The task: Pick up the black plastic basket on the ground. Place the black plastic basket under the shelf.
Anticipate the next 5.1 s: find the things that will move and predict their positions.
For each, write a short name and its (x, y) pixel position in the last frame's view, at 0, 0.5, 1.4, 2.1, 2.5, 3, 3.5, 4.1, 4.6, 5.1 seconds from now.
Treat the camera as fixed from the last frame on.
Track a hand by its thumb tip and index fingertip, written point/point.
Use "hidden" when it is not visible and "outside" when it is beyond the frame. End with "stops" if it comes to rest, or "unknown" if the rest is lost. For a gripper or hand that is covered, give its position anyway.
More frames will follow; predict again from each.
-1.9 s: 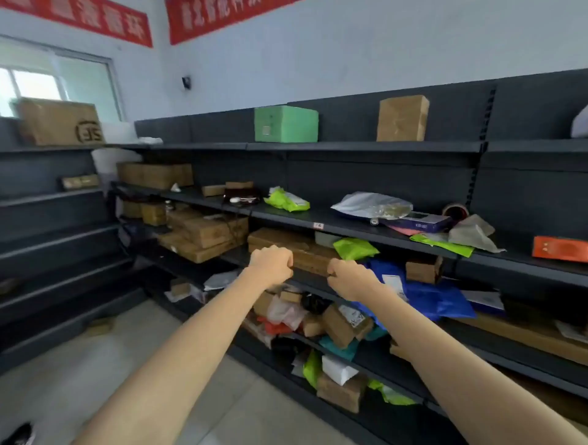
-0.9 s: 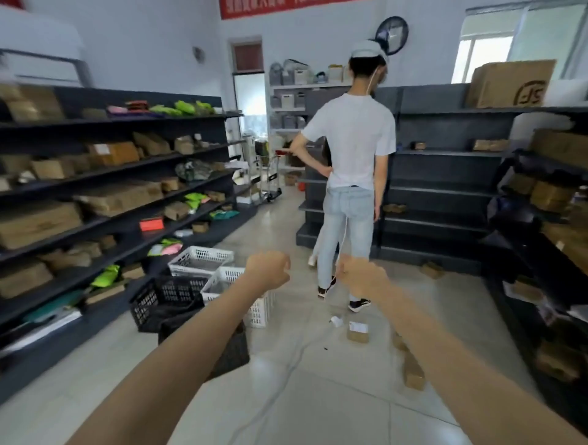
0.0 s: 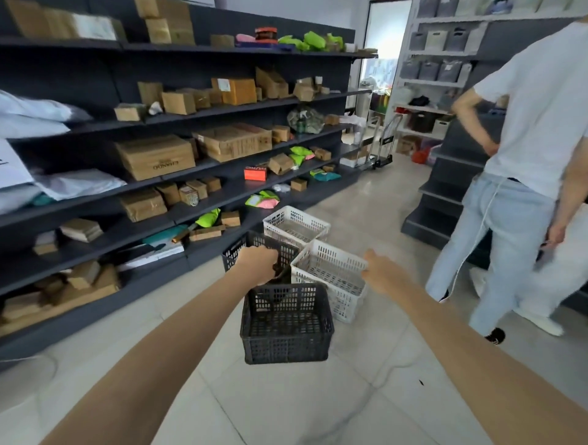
black plastic basket: (287, 323) (287, 323) (287, 323) (287, 323) (289, 323) (290, 315) (303, 280) (330, 265) (485, 379) outside
left hand: (268, 264)/(271, 258) (272, 236)/(273, 234) (253, 282)/(254, 280) (247, 307)/(244, 297) (244, 307)/(244, 297) (245, 298)/(242, 284) (245, 246)/(245, 230) (249, 210)/(248, 191) (361, 260)/(373, 222) outside
right hand: (365, 270)/(367, 259) (343, 238)/(344, 232) (315, 287)/(316, 284) (321, 308)/(324, 301) (323, 306)/(326, 299) (330, 300)/(330, 301) (357, 254)/(356, 244) (430, 240)/(435, 224) outside unknown

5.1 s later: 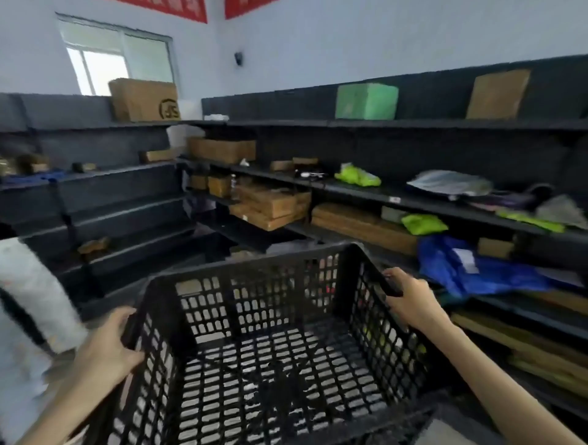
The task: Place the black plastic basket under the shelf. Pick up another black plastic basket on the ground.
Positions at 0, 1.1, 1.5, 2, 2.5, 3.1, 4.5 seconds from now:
black plastic basket: (276, 362) (547, 440) (506, 439) outside outside outside hidden
left hand: (151, 357)/(141, 316) (450, 364)/(452, 332) (434, 382)/(434, 356) (426, 406)/(428, 384) (422, 419)/(423, 398) (422, 416)/(426, 396) (437, 268)/(438, 260)
right hand: (380, 296)/(381, 274) outside outside outside outside outside (496, 276)/(492, 273)

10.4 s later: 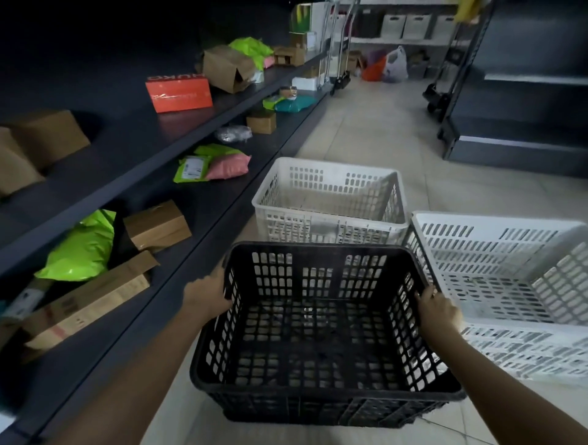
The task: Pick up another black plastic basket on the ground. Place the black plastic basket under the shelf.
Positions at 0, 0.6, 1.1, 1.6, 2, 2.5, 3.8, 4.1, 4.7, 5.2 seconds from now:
black plastic basket: (322, 332) (317, 282) outside hidden hidden hidden hidden hidden hidden hidden
left hand: (229, 301)/(218, 271) (209, 215)/(200, 198) outside unknown
right hand: (426, 308)/(435, 285) (458, 255)/(459, 219) outside unknown

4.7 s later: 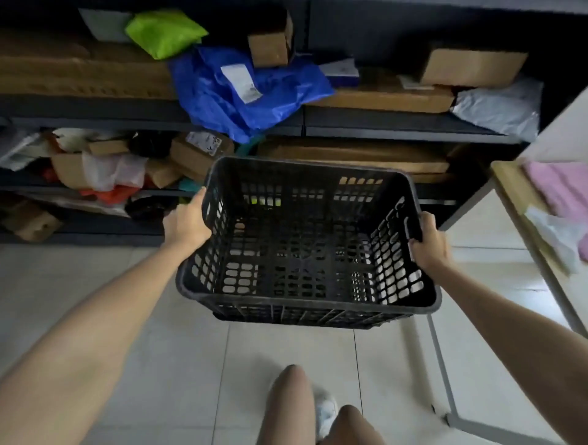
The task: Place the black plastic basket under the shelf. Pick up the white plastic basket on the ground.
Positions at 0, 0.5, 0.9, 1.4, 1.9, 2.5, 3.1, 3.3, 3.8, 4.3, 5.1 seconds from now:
black plastic basket: (306, 243) (309, 240) (319, 247) (318, 252) (318, 252) (320, 253) (320, 251) (320, 251) (319, 251) (320, 248) (330, 251)
left hand: (204, 229)/(200, 186) (235, 232)/(233, 203) (252, 238)/(250, 211) (251, 248)/(249, 222) (252, 245)/(250, 219) (255, 249)/(253, 224) (253, 247)/(252, 222) (252, 247)/(251, 222) (252, 251)/(251, 226) (257, 244)/(251, 224) (204, 232)/(194, 201)
right hand: (421, 244)/(420, 220) (385, 241)/(386, 221) (387, 248)/(388, 229) (383, 251)/(385, 234) (382, 252)/(384, 234) (386, 252)/(388, 236) (386, 252)/(387, 235) (384, 251)/(385, 234) (382, 253)/(385, 233) (385, 254)/(386, 234) (331, 194)/(325, 185)

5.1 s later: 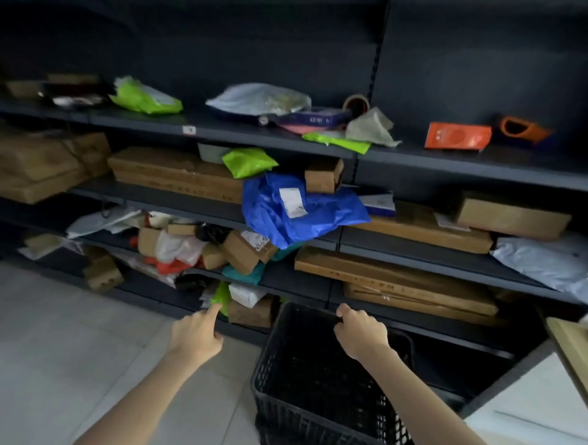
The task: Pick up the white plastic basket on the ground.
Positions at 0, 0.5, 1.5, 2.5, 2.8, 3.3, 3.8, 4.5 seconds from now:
left hand: (220, 328)/(222, 297) outside unknown
right hand: (340, 319)/(338, 308) (158, 255)/(165, 243) unknown

